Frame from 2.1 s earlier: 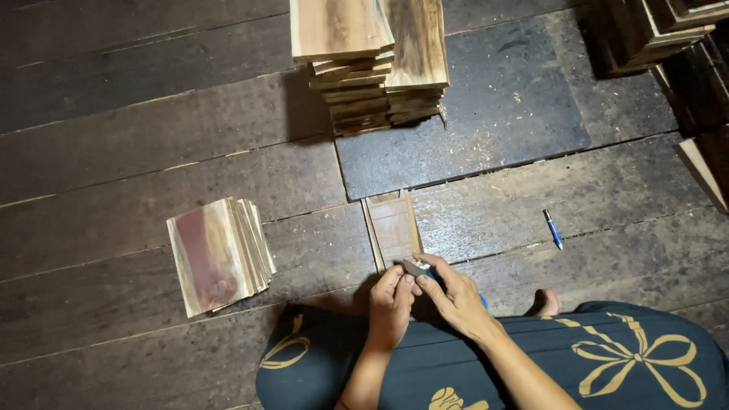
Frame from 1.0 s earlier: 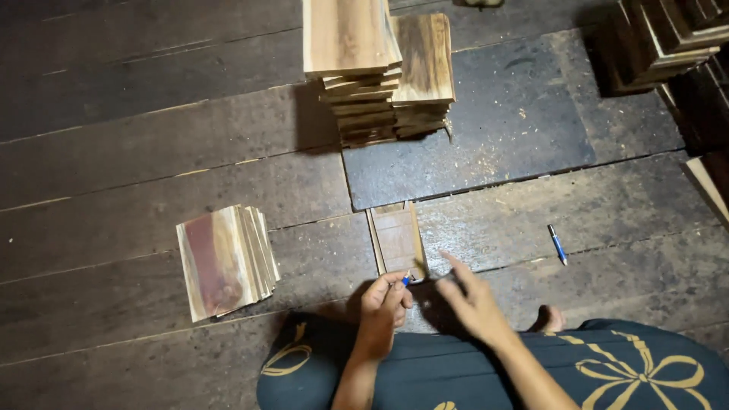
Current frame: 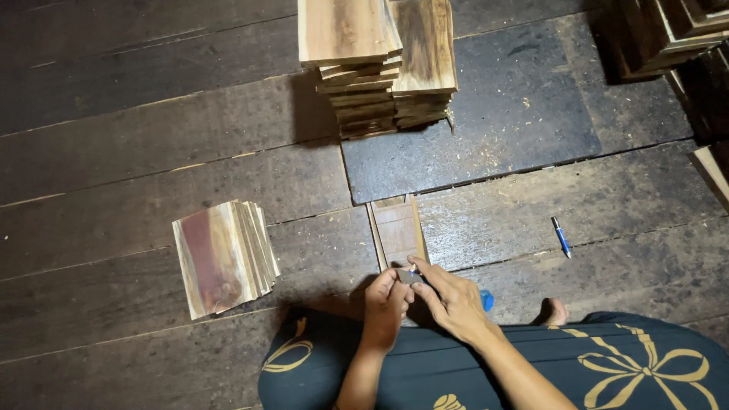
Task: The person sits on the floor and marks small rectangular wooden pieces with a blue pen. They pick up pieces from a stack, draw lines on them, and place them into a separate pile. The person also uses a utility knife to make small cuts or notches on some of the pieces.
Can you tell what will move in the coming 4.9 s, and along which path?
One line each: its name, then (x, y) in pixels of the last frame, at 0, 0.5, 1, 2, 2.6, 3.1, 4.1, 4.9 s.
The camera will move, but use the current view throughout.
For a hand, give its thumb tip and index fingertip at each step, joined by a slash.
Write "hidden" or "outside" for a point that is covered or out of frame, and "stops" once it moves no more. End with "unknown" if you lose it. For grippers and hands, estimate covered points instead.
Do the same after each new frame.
blue utility knife: (444, 288) (443, 288) (442, 288) (427, 285) (451, 285) (434, 270) (498, 245) (514, 250)
blue pencil: (406, 277) (404, 289) (406, 279) hidden (410, 277) (402, 275) (385, 288) (393, 299)
left hand: (405, 284)/(413, 285) (403, 279)/(411, 275) (403, 284)/(413, 276) (402, 282)/(405, 290) (407, 282)/(413, 298) (404, 278)/(407, 265) (391, 281)/(397, 269) (396, 291)/(405, 278)
right hand: (419, 287)/(411, 259) (452, 267)/(445, 245) (419, 285)/(410, 261) (413, 284)/(406, 261) (424, 285)/(416, 257) (429, 272)/(422, 249) (487, 242)/(480, 224) (473, 243)/(465, 228)

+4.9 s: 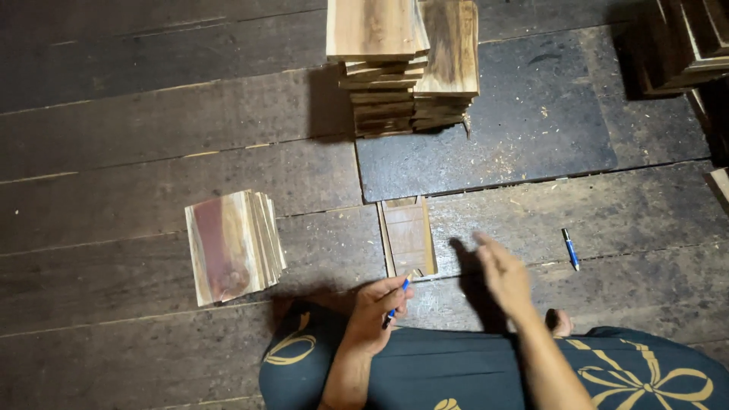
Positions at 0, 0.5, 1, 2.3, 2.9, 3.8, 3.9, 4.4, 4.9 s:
blue pencil: (398, 300) (408, 280) (430, 271) (437, 217) (435, 214) (432, 211) (432, 212) (433, 217) hidden
left hand: (402, 292)/(410, 280) (412, 271)/(410, 257) (415, 273)/(416, 258) (412, 264)/(401, 228) stops
right hand: (482, 250)/(473, 235) (441, 275)/(445, 250) (417, 278)/(410, 265) (439, 221)/(446, 221) (437, 271)/(437, 273) (431, 214)/(433, 214) (437, 238)/(439, 239) (435, 220)/(432, 219) (443, 314)/(444, 313)

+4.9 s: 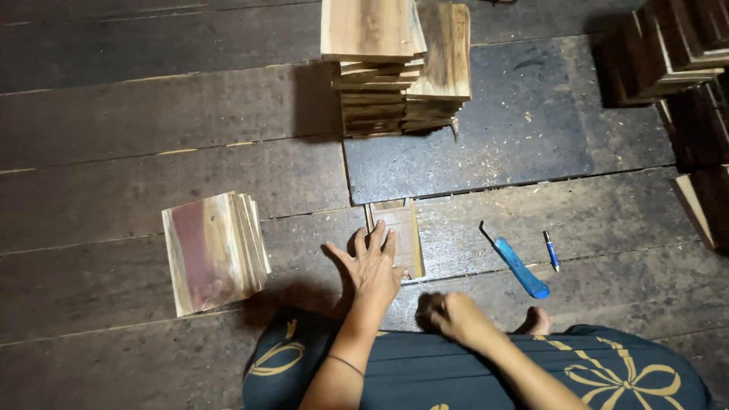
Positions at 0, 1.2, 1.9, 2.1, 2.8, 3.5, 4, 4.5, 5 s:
blue pencil: hidden hidden hidden hidden hidden hidden (425, 269) (391, 208) hidden
left hand: (404, 270)/(391, 236) (366, 203)/(386, 154) (399, 220)/(391, 143) (385, 228)/(389, 148) (385, 229)/(383, 154) (373, 215)/(384, 148) (374, 215)/(386, 204) (397, 271)/(388, 230) (399, 269)/(389, 239)
right hand: (433, 317)/(435, 316) (367, 247)/(368, 251) (393, 315)/(393, 315) (388, 278)/(382, 258) (367, 252)/(366, 259) (369, 243)/(370, 236) (450, 291)/(433, 275) (396, 213)/(391, 209) (394, 209)/(393, 213)

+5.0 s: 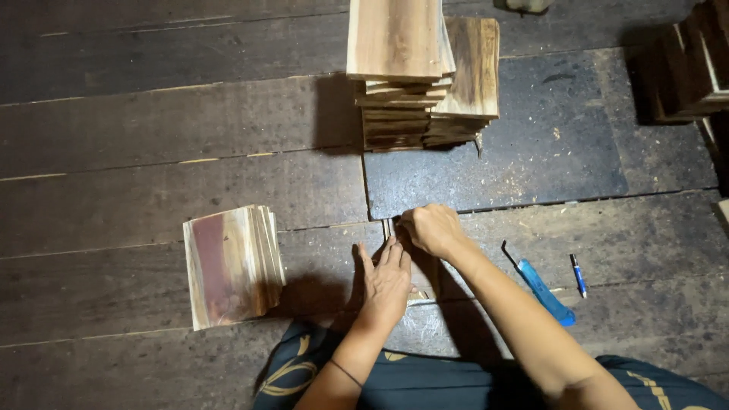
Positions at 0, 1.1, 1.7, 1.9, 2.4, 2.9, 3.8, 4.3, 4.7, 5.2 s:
blue pencil: hidden hidden (422, 304) (416, 301) (417, 302) (419, 301) (424, 298) (446, 270) (438, 222) hidden
left hand: (416, 289)/(406, 256) (411, 289)/(403, 262) (407, 287)/(405, 245) (408, 285)/(406, 245) (406, 285)/(405, 245) (406, 285)/(406, 244) (406, 286)/(405, 244) (405, 284)/(405, 244) (408, 286)/(406, 245) (402, 284)/(405, 252)
right hand: (412, 226)/(411, 229) (422, 226)/(420, 231) (425, 320)/(423, 308) (418, 316)/(414, 304) (423, 322)/(420, 314) (434, 325)/(432, 308) (430, 320)/(428, 307) (452, 274)/(452, 272) (436, 227)/(435, 226) (440, 333)/(435, 327)

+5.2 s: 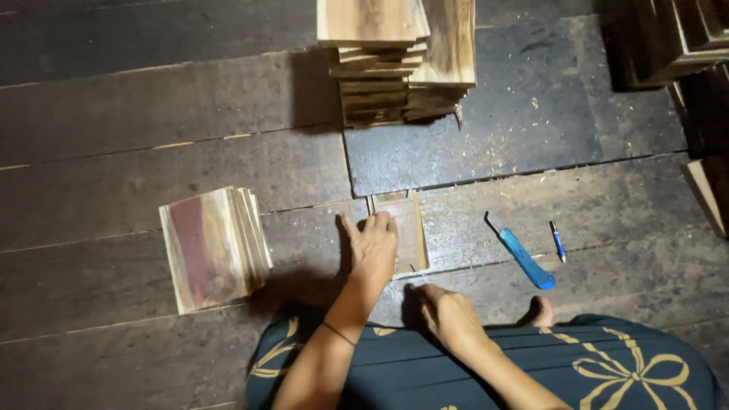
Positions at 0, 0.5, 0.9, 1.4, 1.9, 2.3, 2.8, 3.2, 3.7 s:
blue pencil: hidden hidden hidden hidden (411, 202) (384, 197) (399, 204) (412, 210) (428, 218)
left hand: (388, 260)/(390, 227) (391, 199)/(407, 169) (386, 206)/(413, 153) (388, 203)/(417, 150) (393, 236)/(391, 220) (400, 253)/(392, 230) (399, 252)/(392, 219) (400, 253)/(392, 235) (373, 255)/(382, 232)
right hand: (427, 304)/(423, 299) (382, 262)/(378, 242) (374, 248)/(376, 237) (388, 300)/(390, 285) (418, 207)/(413, 202) (392, 202)/(391, 204) (414, 193)/(413, 188) (400, 200)/(400, 207) (390, 253)/(417, 219)

